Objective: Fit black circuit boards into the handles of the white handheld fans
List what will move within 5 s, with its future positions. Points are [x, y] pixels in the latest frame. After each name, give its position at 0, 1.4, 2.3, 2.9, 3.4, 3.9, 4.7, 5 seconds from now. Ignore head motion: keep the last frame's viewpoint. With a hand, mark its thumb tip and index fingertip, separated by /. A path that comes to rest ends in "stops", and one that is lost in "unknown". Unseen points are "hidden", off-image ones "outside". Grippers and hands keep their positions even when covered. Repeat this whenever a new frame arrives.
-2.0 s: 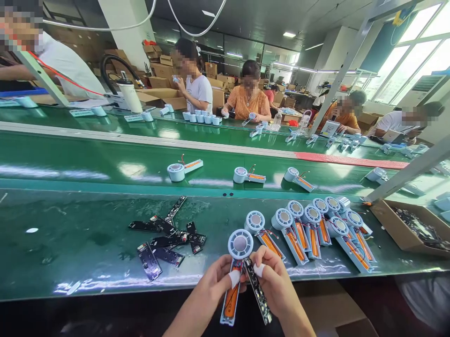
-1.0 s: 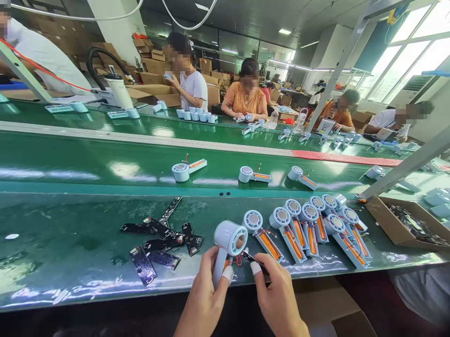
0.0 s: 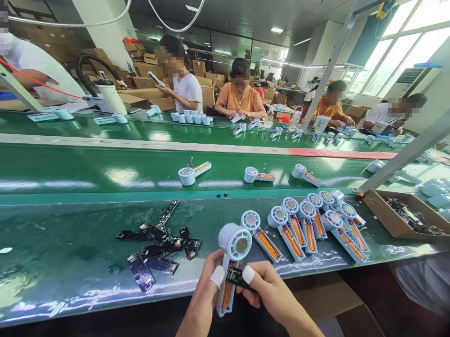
white handheld fan: [231, 259] [233, 251] [235, 250] [228, 250] [235, 242] [233, 247] [227, 230] [226, 229]
black circuit board: [239, 278] [245, 267] [247, 270] [237, 273] [242, 260] [235, 267] [230, 243] [231, 246]
left hand: [217, 263]/[229, 249] [228, 259]/[230, 245] [230, 255]/[234, 248] [231, 250]/[233, 247] [227, 250]/[227, 239] [226, 249]/[227, 241] [190, 233]/[194, 235] [188, 247]/[193, 245]
right hand: [242, 266]/[242, 294] [245, 273]/[239, 264] [249, 281]/[247, 261] [248, 291]/[244, 265] [244, 278]/[246, 248] [233, 296]/[235, 246] [238, 261]/[232, 236] [268, 247]/[261, 237]

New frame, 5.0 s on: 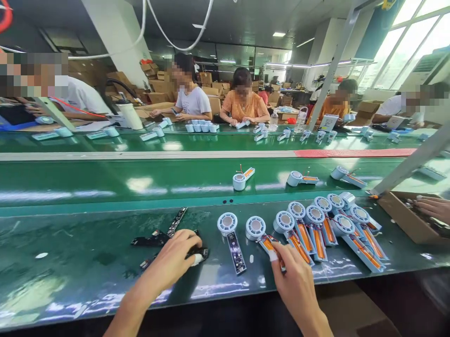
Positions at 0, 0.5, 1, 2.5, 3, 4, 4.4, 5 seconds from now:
white handheld fan: [264, 240] [258, 237] [258, 252] [256, 257] stops
black circuit board: hidden [177, 222] [238, 273] [241, 271] [232, 272] [233, 276] [233, 283] [231, 278]
black circuit board: [199, 251] [209, 235] stops
left hand: [195, 254]/[200, 252] [186, 228]/[185, 221] [250, 275]/[245, 262] [236, 274]/[245, 274] [229, 276]/[235, 260] [236, 274]/[239, 262] [236, 282]/[243, 265] [237, 276]/[240, 263]
right hand: [274, 256]/[266, 244] [267, 243]/[259, 249] [263, 250]/[260, 252] [256, 260]/[248, 256] [261, 267]/[251, 270] [253, 261]/[242, 264] [252, 264]/[247, 277] [250, 263]/[244, 273]

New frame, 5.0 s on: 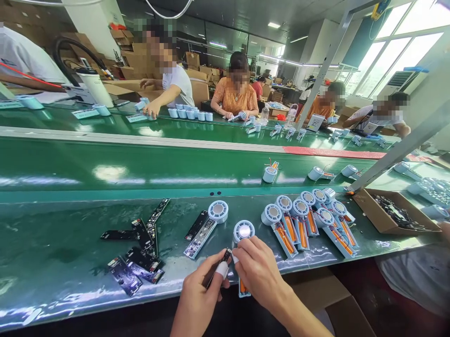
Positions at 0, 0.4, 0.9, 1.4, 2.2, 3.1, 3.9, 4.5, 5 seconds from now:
white handheld fan: [244, 249] [243, 249] [244, 250] [247, 250] [244, 250] [241, 248] [240, 251] [235, 257] [234, 251]
black circuit board: [219, 268] [217, 264] [218, 266] [220, 266] [216, 262] [223, 266] [237, 279] [260, 262] [249, 284]
left hand: [225, 265]/[228, 253] [224, 264]/[226, 251] [225, 266]/[228, 252] [222, 268]/[227, 257] [216, 266]/[225, 245] [221, 269]/[229, 254] [223, 272]/[235, 250] [241, 257]/[241, 249] [234, 253]/[233, 244]
right hand: [238, 252]/[232, 262] [243, 253]/[231, 258] [241, 253]/[231, 256] [237, 254]/[228, 255] [254, 263]/[238, 264] [238, 254]/[231, 260] [239, 256]/[234, 252] [250, 265]/[247, 252] [245, 288]/[252, 289]

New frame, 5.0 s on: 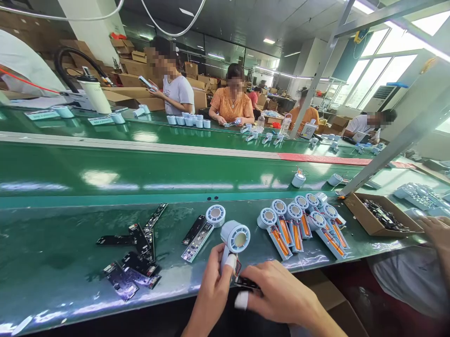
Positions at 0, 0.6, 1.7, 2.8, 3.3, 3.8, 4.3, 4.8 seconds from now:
white handheld fan: [208, 227] [208, 227] [208, 227] [224, 212] [235, 167] [257, 168] stops
black circuit board: [198, 242] [198, 242] [198, 242] [227, 219] [238, 173] [259, 174] stops
white handheld fan: [231, 252] [234, 256] [227, 247] [210, 223] [226, 172] [247, 171] stops
black circuit board: [246, 283] [247, 282] [231, 264] [216, 229] [229, 178] [253, 177] stops
white handheld fan: [273, 229] [273, 229] [273, 229] [273, 229] [273, 229] [273, 229] [272, 232] [244, 252]
black circuit board: [194, 229] [194, 229] [194, 229] [194, 229] [194, 229] [195, 224] [204, 226] [194, 249]
left hand: [232, 256]/[230, 247] [235, 268]/[232, 253] [225, 258]/[221, 244] [198, 240]/[214, 239] [213, 261]/[223, 266] [190, 230]/[189, 230] [199, 223]/[195, 221] [195, 251]/[188, 242]
right hand: [242, 290]/[249, 291] [241, 261]/[243, 290] [236, 280]/[231, 248] [221, 237]/[231, 216] [230, 175]/[237, 170] [242, 255]/[238, 244] [272, 239]/[265, 234] [244, 238]/[242, 251]

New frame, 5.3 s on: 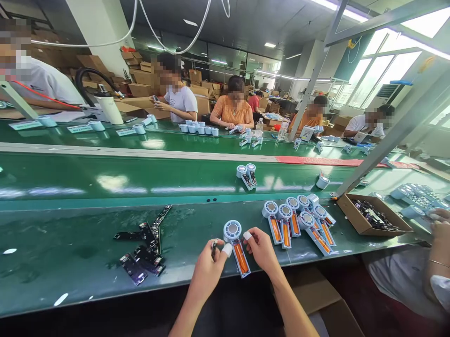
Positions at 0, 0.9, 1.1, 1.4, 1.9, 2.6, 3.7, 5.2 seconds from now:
white handheld fan: [236, 243] [234, 237] [232, 235] [231, 235] [232, 235] stops
left hand: [229, 246]/[226, 248] [214, 251]/[219, 259] [220, 248]/[221, 251] [228, 242]/[226, 255] [220, 250]/[222, 253] [221, 253]/[227, 258] [222, 252]/[227, 248] [227, 252]/[227, 249]
right hand: [244, 234]/[244, 240] [233, 250]/[225, 248] [233, 247]/[225, 246] [234, 248]/[224, 241] [232, 245]/[228, 250] [235, 244]/[232, 251] [245, 254]/[233, 256] [236, 248]/[231, 250]

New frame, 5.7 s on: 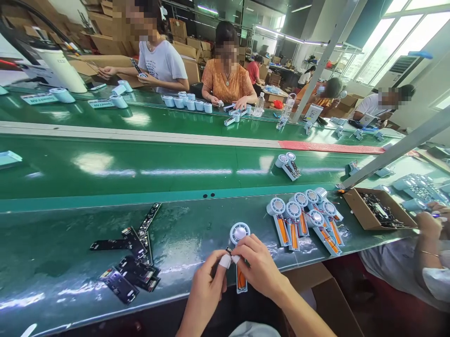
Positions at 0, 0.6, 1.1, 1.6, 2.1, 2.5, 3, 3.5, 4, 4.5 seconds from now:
black circuit board: [222, 261] [224, 260] [222, 265] [219, 266] [221, 261] [221, 267] [219, 263] [222, 265] [225, 258] [216, 269]
left hand: [229, 257]/[230, 259] [227, 263]/[227, 250] [223, 265]/[230, 252] [226, 263]/[235, 254] [214, 266]/[226, 246] [213, 275]/[234, 262] [218, 264]/[221, 249] [224, 266]/[229, 258] [226, 272]/[233, 257] [219, 265]/[232, 260]
right hand: [236, 254]/[230, 259] [241, 252]/[233, 254] [241, 253]/[234, 257] [239, 251]/[229, 254] [254, 257]/[237, 248] [237, 247]/[232, 244] [230, 253]/[228, 250] [242, 255]/[233, 256] [238, 253]/[233, 257] [236, 254]/[228, 255]

